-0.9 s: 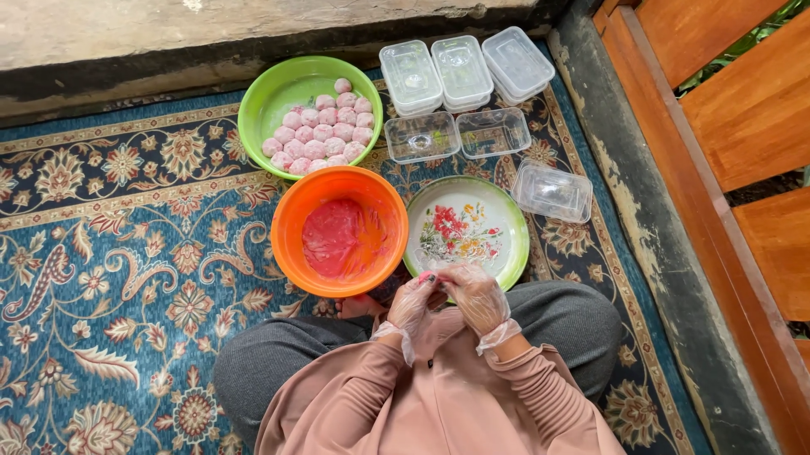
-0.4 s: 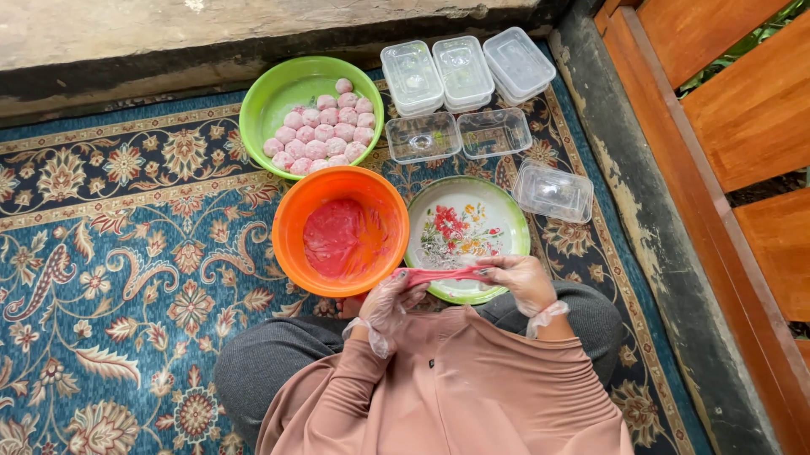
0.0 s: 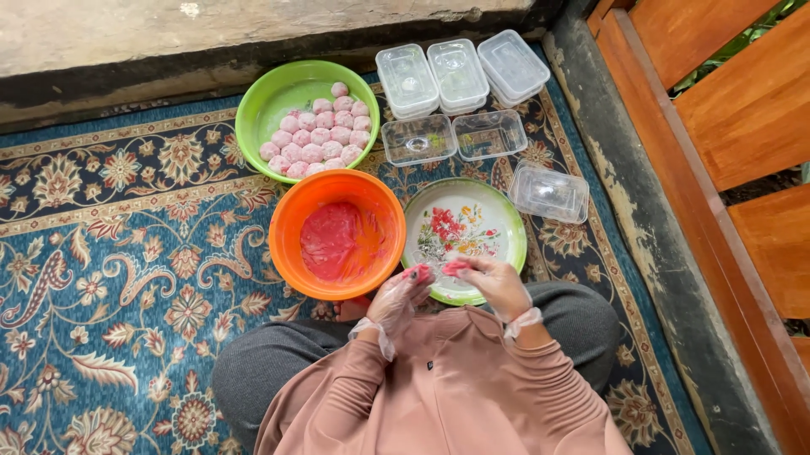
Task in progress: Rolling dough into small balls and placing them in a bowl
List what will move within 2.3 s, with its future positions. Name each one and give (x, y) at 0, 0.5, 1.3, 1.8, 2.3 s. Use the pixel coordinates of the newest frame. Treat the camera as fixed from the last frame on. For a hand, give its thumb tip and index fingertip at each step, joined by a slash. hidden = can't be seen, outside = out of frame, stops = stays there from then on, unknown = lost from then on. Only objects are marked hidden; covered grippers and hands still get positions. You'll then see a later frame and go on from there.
small piece of pink dough: (453, 267) (430, 279) (433, 270) (441, 279) (416, 299)
left hand: (420, 266)/(425, 267) (443, 283)/(441, 281) (455, 298)/(435, 276) (385, 258)/(415, 254) (382, 267)/(426, 255)
right hand: (455, 270)/(454, 254) (438, 285)/(430, 269) (426, 281)/(433, 261) (446, 281)/(435, 266) (421, 291)/(406, 286)

